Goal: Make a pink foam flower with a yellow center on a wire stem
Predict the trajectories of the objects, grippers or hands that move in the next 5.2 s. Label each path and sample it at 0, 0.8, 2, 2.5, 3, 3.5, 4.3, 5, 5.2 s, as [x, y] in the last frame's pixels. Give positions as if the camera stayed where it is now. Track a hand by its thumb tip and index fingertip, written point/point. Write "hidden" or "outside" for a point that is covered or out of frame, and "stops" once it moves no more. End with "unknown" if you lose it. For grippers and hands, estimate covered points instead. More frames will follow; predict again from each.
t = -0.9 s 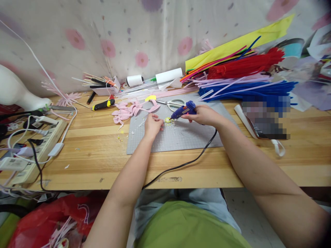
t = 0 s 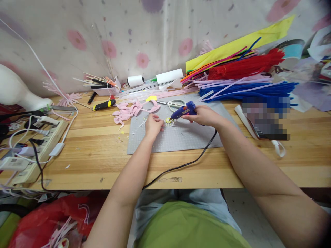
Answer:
blue hot glue gun: [186, 110] [186, 109] [188, 108] [191, 105] [205, 99] [191, 108] [186, 110] stops
right hand: [181, 117]/[190, 122] [181, 117]/[190, 121] [183, 116]/[193, 121] [185, 111]/[192, 118] [196, 98]/[197, 107] [184, 114]/[190, 121] stops

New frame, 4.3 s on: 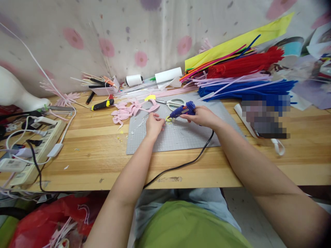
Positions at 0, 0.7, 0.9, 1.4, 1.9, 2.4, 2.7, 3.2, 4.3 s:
blue hot glue gun: [185, 109] [187, 108] [187, 108] [186, 109] [187, 109] [187, 109] [188, 108] [188, 107] [205, 103]
right hand: [180, 116]/[189, 122] [182, 115]/[191, 120] [182, 115]/[191, 120] [181, 116]/[190, 121] [181, 116]/[191, 121] [182, 115]/[191, 121] [182, 115]/[191, 121] [182, 114]/[191, 120] [200, 115]/[208, 110]

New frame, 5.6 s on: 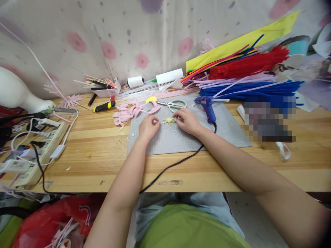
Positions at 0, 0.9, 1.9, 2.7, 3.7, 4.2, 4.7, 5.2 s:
left hand: [159, 123]/[158, 122] [160, 122]/[162, 120] [162, 125]/[171, 112] [159, 123]/[165, 111] [160, 127]/[166, 116] [159, 127]/[165, 115] [164, 129]/[171, 116] [164, 130]/[171, 118]
right hand: [177, 119]/[172, 118] [172, 122]/[167, 120] [182, 117]/[178, 112] [181, 118]/[176, 113] [180, 123]/[172, 116] stops

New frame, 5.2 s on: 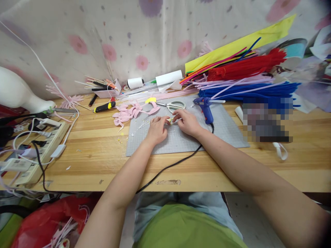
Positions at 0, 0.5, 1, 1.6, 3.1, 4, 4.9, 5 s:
thin white stem piece: [142, 125] [142, 125] [143, 123] [142, 120] [155, 121] [156, 120] stops
left hand: [163, 130]/[170, 118] [139, 116]/[139, 113] [144, 123]/[143, 125] [144, 115]/[140, 114] [156, 121]/[155, 120] [156, 118]/[156, 120] [155, 119]/[154, 118] [155, 119]/[154, 118]
right hand: [180, 122]/[172, 116] [181, 121]/[172, 115] [183, 118]/[177, 113] [160, 119]/[162, 115] [159, 121]/[162, 122] [158, 120]/[163, 121] [156, 117]/[161, 118] [156, 117]/[161, 118]

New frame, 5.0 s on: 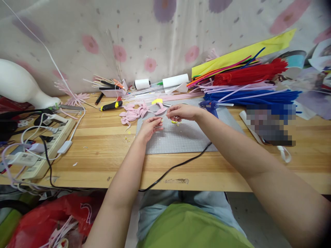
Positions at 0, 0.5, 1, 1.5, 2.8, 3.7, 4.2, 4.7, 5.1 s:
white-handled scissors: [176, 105] hidden hidden hidden hidden hidden [174, 107] [179, 110] [173, 118]
thin white stem piece: [164, 117] [165, 117] [165, 117] [165, 117] [140, 113] [162, 118] [159, 117] [155, 115] [154, 115]
left hand: [163, 119]/[162, 118] [164, 123]/[165, 119] [165, 121]/[165, 120] [164, 120]/[163, 121] [145, 114]/[144, 110] [164, 121]/[162, 122] [160, 118]/[159, 120] [155, 112]/[155, 114] [157, 114]/[155, 116]
right hand: [165, 117]/[169, 118] [167, 115]/[170, 116] [166, 117]/[169, 117] [166, 117]/[170, 118] [164, 117]/[167, 117] [166, 115]/[168, 116] [178, 112]/[178, 111] [174, 118]/[181, 114] [171, 126]/[177, 126]

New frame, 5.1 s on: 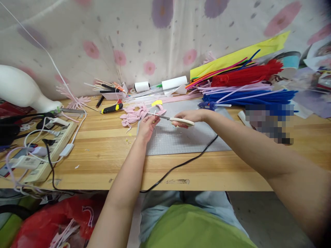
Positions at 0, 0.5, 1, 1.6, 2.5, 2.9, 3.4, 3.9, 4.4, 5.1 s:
white-handled scissors: [173, 119] [172, 119] [169, 118] [165, 115] [175, 104] [178, 104] stops
thin white stem piece: [155, 117] [155, 117] [152, 117] [146, 116] [164, 120] [170, 122] [172, 122] [171, 120] [170, 120] [168, 121]
left hand: [157, 115]/[155, 118] [156, 117]/[154, 119] [154, 117]/[152, 119] [148, 115]/[146, 116] [167, 119]/[165, 122] [174, 122]/[173, 123] [172, 121]/[171, 123] [170, 122]/[168, 121] [169, 119]/[167, 120] [168, 118]/[166, 118]
right hand: [171, 127]/[177, 127] [169, 125]/[178, 126] [166, 124]/[175, 124] [162, 122]/[171, 121] [177, 106]/[176, 104] [168, 122]/[170, 116] [171, 117]/[175, 113] [171, 117]/[176, 113] [171, 117]/[176, 113] [169, 120]/[171, 116]

